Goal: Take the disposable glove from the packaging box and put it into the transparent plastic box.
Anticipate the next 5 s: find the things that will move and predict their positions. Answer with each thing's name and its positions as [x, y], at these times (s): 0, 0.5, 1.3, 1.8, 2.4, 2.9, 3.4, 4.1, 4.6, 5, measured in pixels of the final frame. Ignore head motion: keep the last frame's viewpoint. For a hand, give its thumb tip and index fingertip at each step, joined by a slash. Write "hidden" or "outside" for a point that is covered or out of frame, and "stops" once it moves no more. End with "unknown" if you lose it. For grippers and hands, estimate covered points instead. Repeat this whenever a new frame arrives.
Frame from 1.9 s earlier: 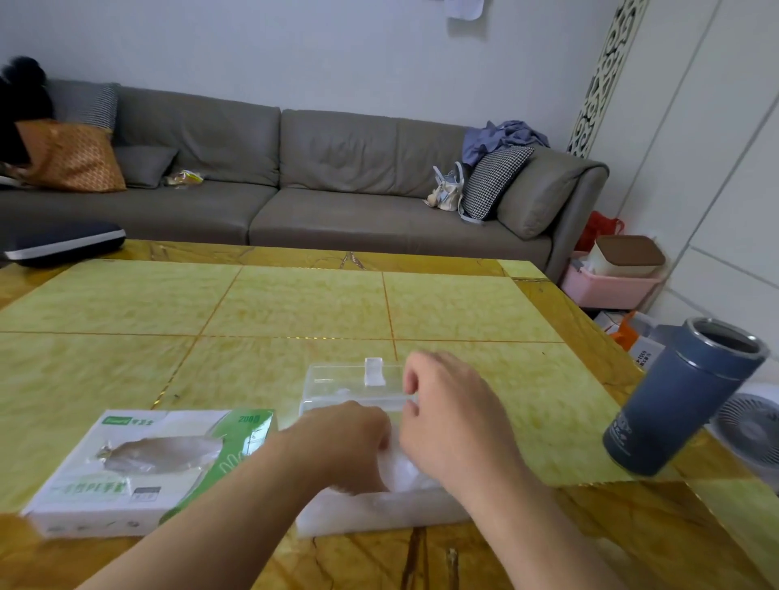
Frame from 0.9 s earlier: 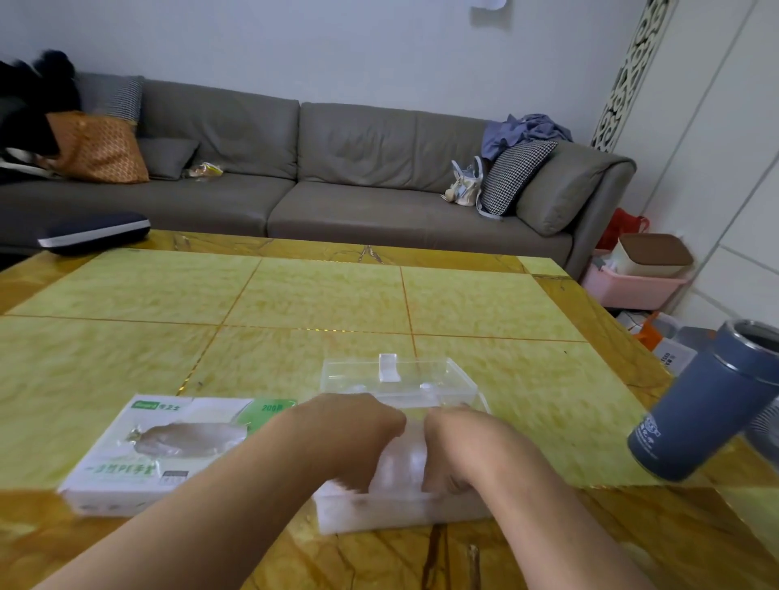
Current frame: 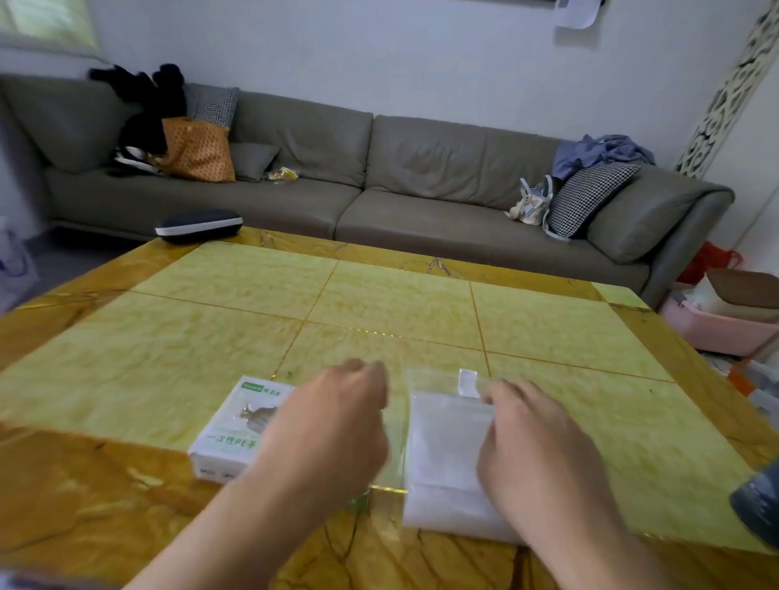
clear disposable glove: hidden [309, 428] [311, 436] [320, 345] [440, 437] [449, 441] [465, 481] [518, 465] [561, 454] [575, 469]
left hand: [359, 403]/[385, 398] [294, 440]/[299, 463] [320, 399]/[308, 423] [284, 327]/[298, 345] [397, 406]/[374, 457] [391, 373]/[405, 403] [408, 391]/[406, 415] [449, 371]/[458, 369] [506, 466]/[500, 435] [500, 515]/[514, 448]
right hand: [504, 431]/[473, 391] [377, 524]/[341, 501] [362, 507]/[324, 458] [353, 482]/[329, 449] [435, 395]/[440, 336] [457, 396]/[463, 412] [457, 426]/[460, 426] [560, 407]/[564, 439] [539, 408]/[554, 427] [561, 407]/[574, 406]

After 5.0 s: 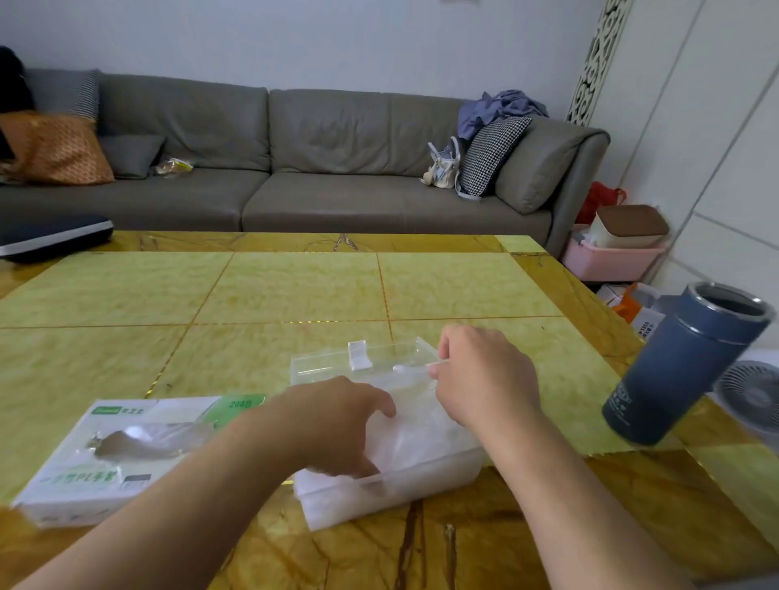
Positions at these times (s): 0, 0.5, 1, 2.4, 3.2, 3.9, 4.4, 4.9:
white and green glove packaging box: [144, 456] [144, 456] [144, 456] [144, 456] [144, 456] [144, 456] [144, 456] [99, 484]
clear disposable glove: [408, 426] [382, 445] [382, 438] [280, 438] stops
clear disposable glove: hidden hidden hidden hidden [171, 439] [107, 417] [86, 408] [77, 423]
left hand: [383, 482]/[400, 411] [385, 457]/[400, 416] [374, 456]/[396, 410] [186, 398]/[198, 404] [145, 414]/[141, 430] [30, 318]/[78, 365] outside/[0, 334] outside
right hand: [438, 362]/[448, 359] [407, 413]/[417, 419] [409, 459]/[397, 414] [366, 395]/[346, 376] [229, 517]/[198, 484] [217, 513]/[195, 482] [207, 509]/[187, 472] [169, 499]/[175, 439]

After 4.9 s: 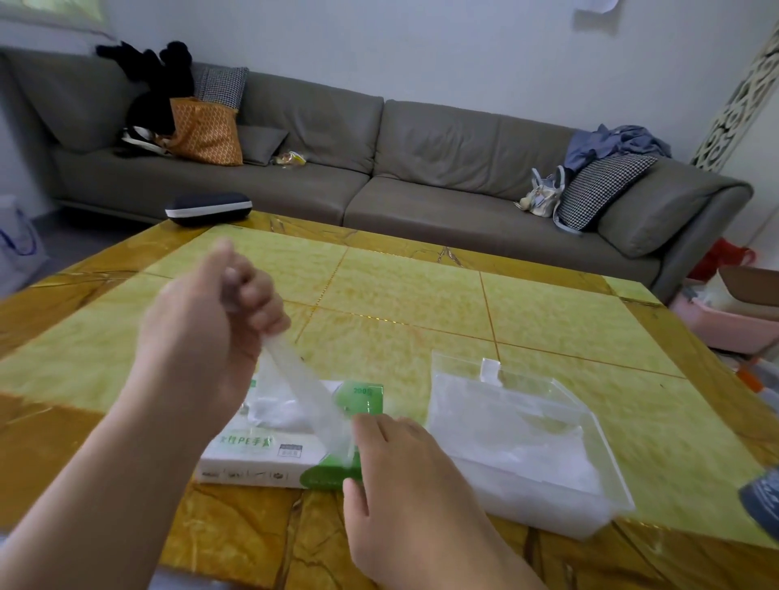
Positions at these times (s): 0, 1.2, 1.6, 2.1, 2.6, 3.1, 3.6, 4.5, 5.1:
white and green glove packaging box: [290, 434] [347, 441] stops
clear disposable glove: [295, 380] [460, 386] [478, 371] [504, 403] [530, 442] [546, 453] [522, 453] [511, 460] [507, 444]
left hand: [231, 242]/[230, 285] [427, 367]/[403, 390] [450, 379]/[448, 387] [430, 340]/[429, 334] [518, 451]/[503, 423] [524, 492]/[515, 429] [525, 476]/[527, 451] [454, 441]/[488, 438] [458, 407]/[512, 400]
right hand: [344, 463]/[345, 411] [487, 397]/[521, 405] [542, 353]/[537, 358] [586, 398]/[590, 411] [585, 427]/[607, 447] [635, 471]/[626, 458] [557, 468]/[551, 468] [555, 499]/[551, 477] [600, 465]/[585, 466]

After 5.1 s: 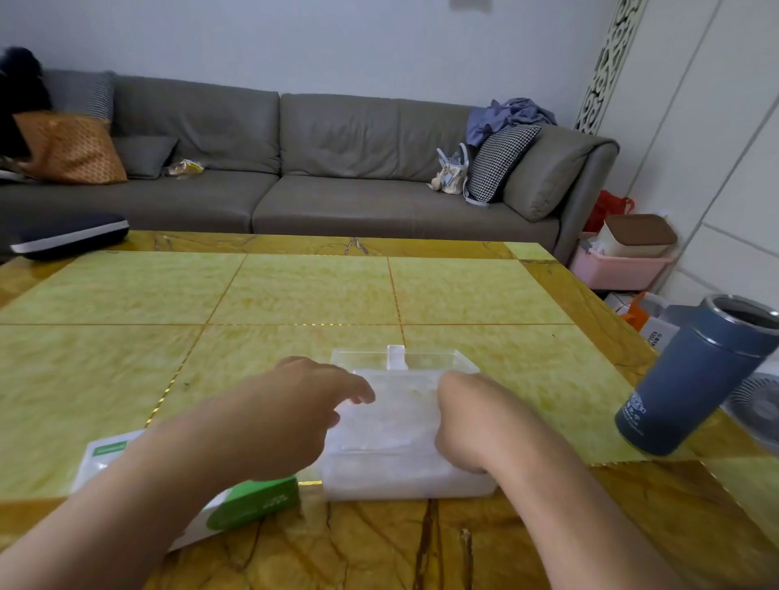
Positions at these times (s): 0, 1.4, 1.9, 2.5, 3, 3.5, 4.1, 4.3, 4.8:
white and green glove packaging box: [195, 480] [153, 491] [171, 481] stops
clear disposable glove: hidden [203, 449] [179, 450] [177, 431] [181, 412] [146, 362] [280, 444] [288, 430] [270, 449]
left hand: [332, 403]/[386, 384] [197, 438]/[180, 427] [153, 383]/[170, 387] [150, 367]/[162, 393] [188, 380]/[196, 388] [80, 303]/[147, 294] [198, 345]/[259, 361] [265, 401]/[275, 406] [217, 358]/[243, 372]
right hand: [476, 427]/[459, 432] [256, 510]/[215, 459] [255, 519]/[217, 468] [253, 520]/[217, 462] [255, 522]/[220, 470] [259, 493]/[212, 436] [343, 362]/[336, 383] [352, 360]/[338, 387] [350, 393]/[343, 426]

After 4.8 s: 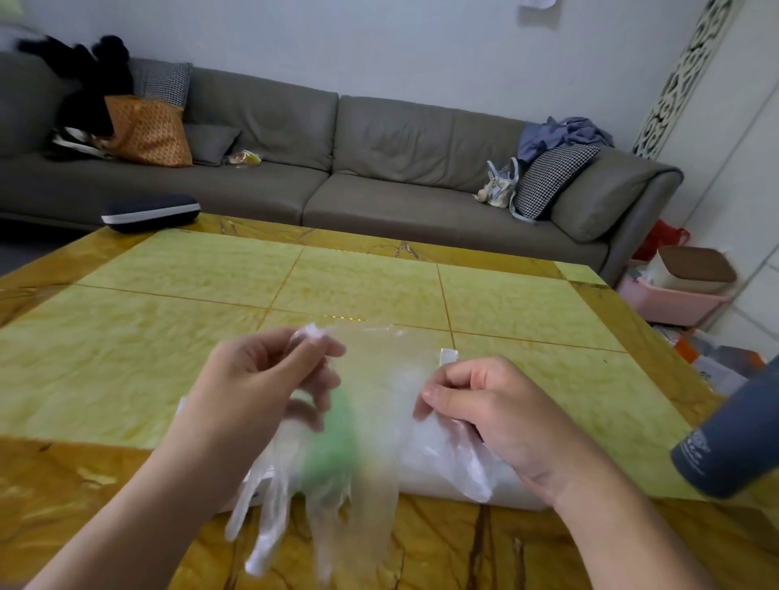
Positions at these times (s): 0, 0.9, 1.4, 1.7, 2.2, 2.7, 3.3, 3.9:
clear disposable glove: [359, 432] [464, 380] [514, 420] [523, 429] [496, 433] [492, 431] [485, 438] [486, 443]
left hand: [319, 341]/[340, 357] [492, 408]/[510, 379] [487, 429]/[462, 446] [470, 434]/[460, 402] [467, 436]/[467, 421] [463, 452]/[466, 419] [426, 430]/[443, 409] [419, 439]/[428, 433]
right hand: [430, 390]/[424, 420] [526, 384]/[522, 403] [565, 420]/[568, 423] [579, 428]/[571, 420] [533, 397]/[512, 370] [502, 462]/[496, 415] [490, 485]/[476, 416] [501, 484]/[473, 415]

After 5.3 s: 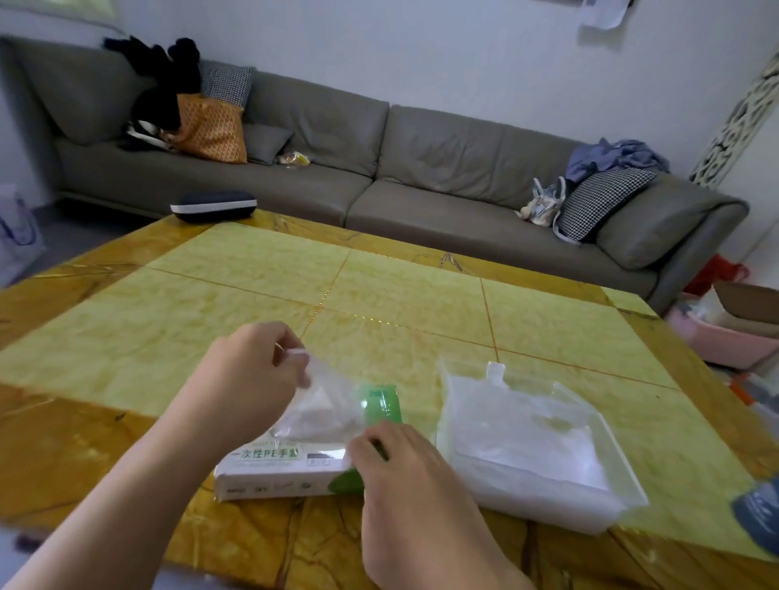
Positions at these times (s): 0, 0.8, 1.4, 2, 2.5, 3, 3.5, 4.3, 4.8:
white and green glove packaging box: [307, 446] [323, 449] [323, 449] [334, 456] [331, 447] [325, 418] [308, 407] stops
clear disposable glove: [316, 399] [358, 384] [367, 408] [389, 405] [408, 395] [470, 391] [482, 445] [533, 414] [550, 444]
left hand: [304, 348]/[308, 364] [362, 348]/[360, 329] [387, 389]/[385, 369] [346, 407]/[335, 428] [305, 411]/[342, 411] [292, 389]/[347, 344] [443, 392]/[443, 412] [515, 418]/[540, 421] [523, 478]/[531, 423]
right hand: [370, 486]/[341, 443] [364, 478]/[347, 431] [385, 400]/[398, 414] [436, 377]/[432, 391] [485, 361]/[476, 370] [569, 354]/[568, 350] [560, 381]/[546, 368] [595, 416]/[605, 428] [602, 421]/[614, 431]

